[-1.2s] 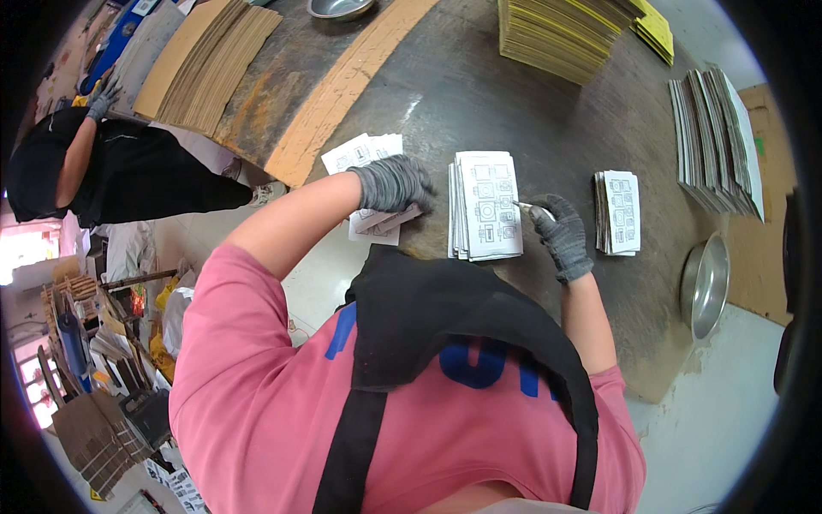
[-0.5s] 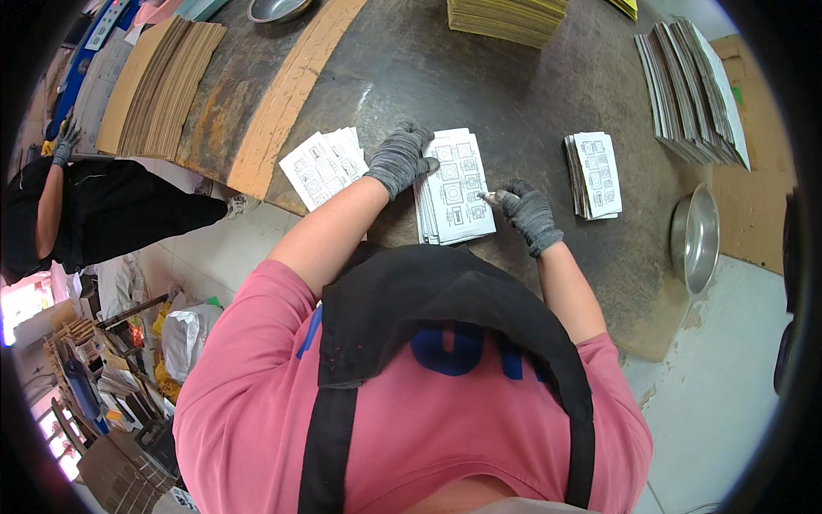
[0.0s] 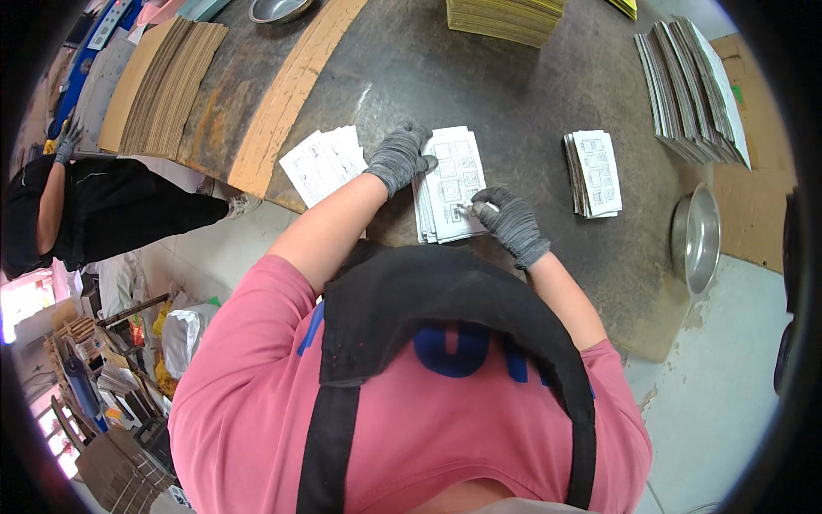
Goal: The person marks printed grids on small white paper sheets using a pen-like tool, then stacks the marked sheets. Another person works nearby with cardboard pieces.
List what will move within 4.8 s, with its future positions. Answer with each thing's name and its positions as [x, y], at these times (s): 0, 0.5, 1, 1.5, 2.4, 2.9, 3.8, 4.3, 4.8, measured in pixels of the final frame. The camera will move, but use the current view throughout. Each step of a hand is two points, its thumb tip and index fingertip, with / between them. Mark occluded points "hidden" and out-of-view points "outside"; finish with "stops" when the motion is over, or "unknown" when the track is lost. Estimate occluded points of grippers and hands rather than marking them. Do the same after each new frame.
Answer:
pen-like marking tool: [477, 209] [470, 214] [464, 219] [486, 219] [471, 159] [458, 162] [460, 169] [517, 178] [506, 184]
white printed paper sheet: [456, 184] [456, 184] [451, 183] [422, 131] [395, 110] stops
white printed paper sheet: hidden hidden hidden [450, 183] [450, 183] [450, 183] [450, 183] [366, 95] [362, 93]
left hand: [432, 163]/[425, 134] [431, 163]/[426, 134] [420, 158]/[412, 139] [381, 98]/[384, 86] [424, 152]/[420, 132] [425, 151]/[421, 133] [423, 142]/[420, 125] [371, 66]/[383, 60] [409, 122]/[416, 105]
right hand: [474, 207]/[477, 200] [451, 219]/[456, 216] [463, 221]/[465, 213] [484, 219]/[482, 209] [467, 154]/[469, 152] [450, 152]/[455, 154] [459, 169]/[462, 161] [519, 176]/[518, 173] [502, 182]/[502, 177]

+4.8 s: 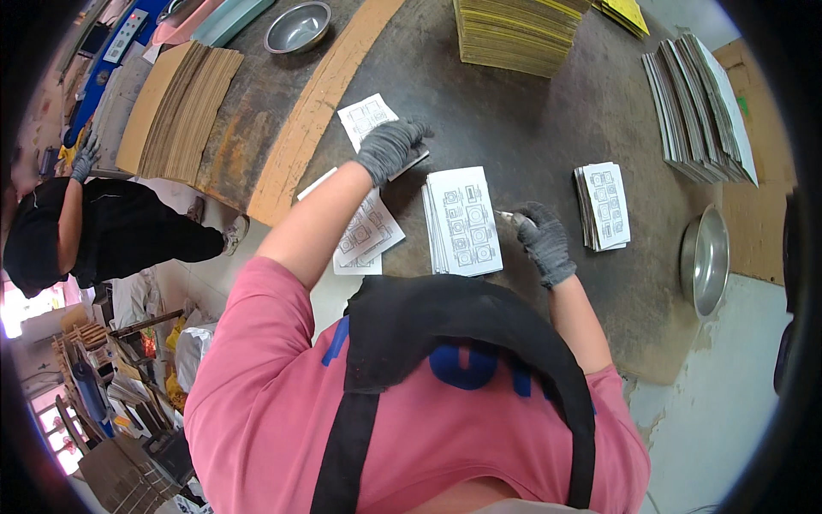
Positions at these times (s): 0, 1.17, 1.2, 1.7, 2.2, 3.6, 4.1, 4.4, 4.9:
pen-like marking tool: [518, 221] [470, 219] [470, 219] [474, 220] [479, 228] [484, 216] [478, 206] [467, 224] [497, 221]
white printed paper sheet: [465, 221] [465, 221] [465, 221] [465, 221] [458, 237] [361, 140] stops
left hand: [423, 160]/[431, 142] [442, 196]/[439, 177] [442, 195]/[439, 177] [439, 197]/[437, 181] [430, 214]/[426, 203] [433, 201]/[426, 176] [433, 204]/[435, 192] stops
right hand: [513, 219]/[513, 213] [467, 214]/[470, 210] [466, 214]/[470, 211] [468, 215]/[470, 210] [476, 228]/[476, 221] [482, 214]/[484, 206] [472, 204]/[478, 204] [465, 220]/[469, 214] [450, 228]/[450, 223]

